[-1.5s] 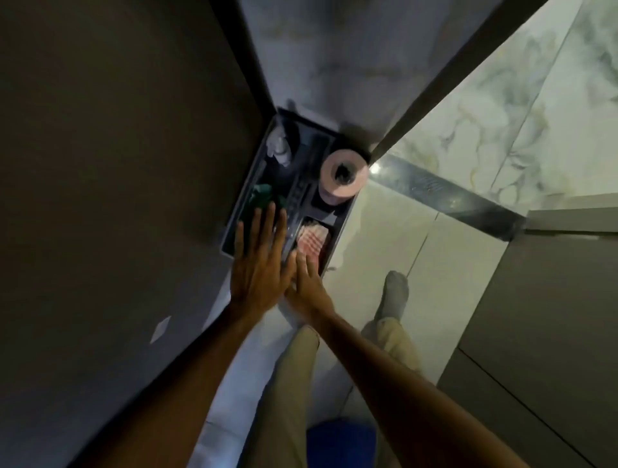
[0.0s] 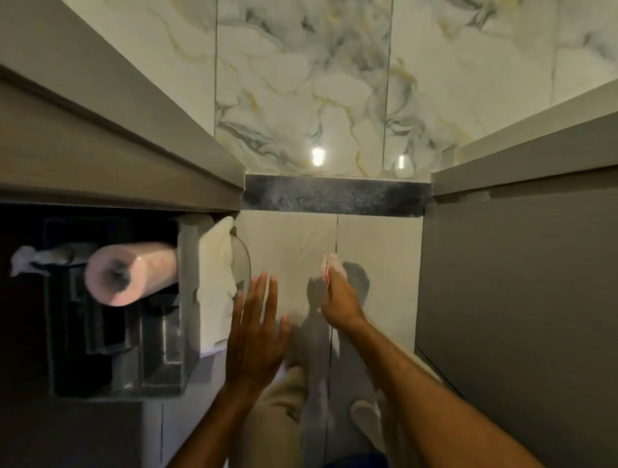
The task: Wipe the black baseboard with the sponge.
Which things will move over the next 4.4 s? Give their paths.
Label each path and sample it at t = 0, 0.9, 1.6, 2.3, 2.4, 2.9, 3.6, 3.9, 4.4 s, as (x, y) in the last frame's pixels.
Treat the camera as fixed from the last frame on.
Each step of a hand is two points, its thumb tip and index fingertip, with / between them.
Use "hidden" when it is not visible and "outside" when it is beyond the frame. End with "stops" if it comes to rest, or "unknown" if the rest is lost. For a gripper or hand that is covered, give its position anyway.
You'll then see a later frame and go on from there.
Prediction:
pink checkered sponge cloth: (331, 269) (269, 192) (265, 186) (259, 203) (258, 202) (269, 197) (293, 211) (299, 190) (309, 198)
left hand: (288, 307)/(274, 277) (280, 239)/(263, 225) (277, 242)/(263, 227) (279, 238)/(258, 227) (280, 240)/(258, 228) (278, 240)/(260, 227) (287, 238)/(270, 222) (294, 236)/(280, 219) (295, 236)/(280, 219)
right hand: (319, 292)/(329, 261) (266, 201)/(269, 184) (260, 189)/(259, 168) (259, 219)/(255, 200) (259, 211)/(252, 192) (270, 208)/(266, 189) (298, 225)/(294, 206) (295, 200)/(298, 182) (311, 215)/(310, 195)

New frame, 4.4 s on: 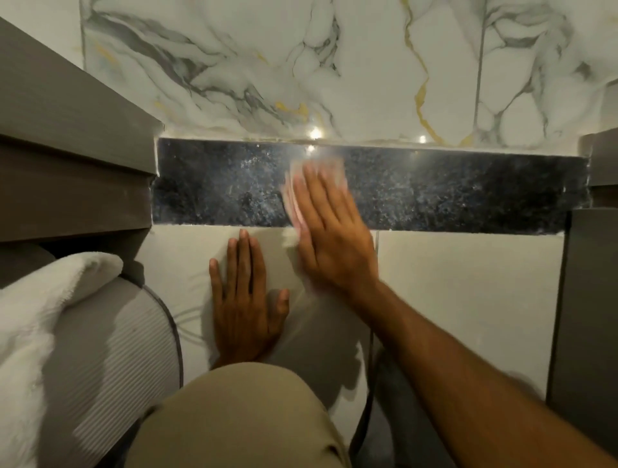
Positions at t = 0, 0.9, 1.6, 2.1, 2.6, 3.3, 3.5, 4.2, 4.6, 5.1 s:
pink checkered sponge cloth: (314, 193) (272, 205) (438, 184) (440, 176) (457, 173) (525, 197) (405, 188) (385, 194) (276, 222) (293, 260)
left hand: (280, 282)/(247, 242) (271, 278)/(239, 244) (302, 282)/(272, 240) (320, 283)/(299, 236) (336, 281)/(323, 233) (337, 280)/(325, 233) (334, 277)/(320, 232) (268, 290)/(239, 254) (242, 309)/(209, 277) (248, 385)/(206, 331)
right hand: (317, 234)/(315, 185) (280, 241)/(266, 199) (398, 197)/(428, 151) (419, 170)/(460, 134) (445, 183)/(472, 143) (504, 182)/(560, 168) (386, 196)/(412, 155) (359, 199)/(376, 154) (283, 235)/(268, 193) (311, 302)/(280, 253)

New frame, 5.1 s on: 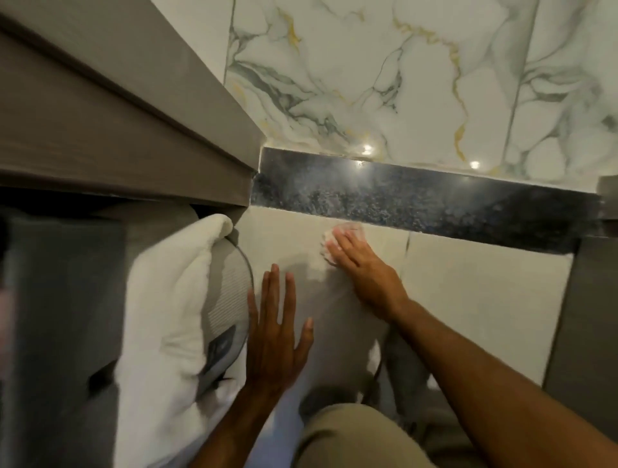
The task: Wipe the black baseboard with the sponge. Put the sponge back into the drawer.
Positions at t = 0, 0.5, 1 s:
pink checkered sponge cloth: (343, 243) outside outside
left hand: (305, 315)/(283, 276) outside unknown
right hand: (351, 275)/(334, 237) outside/(378, 368) unknown

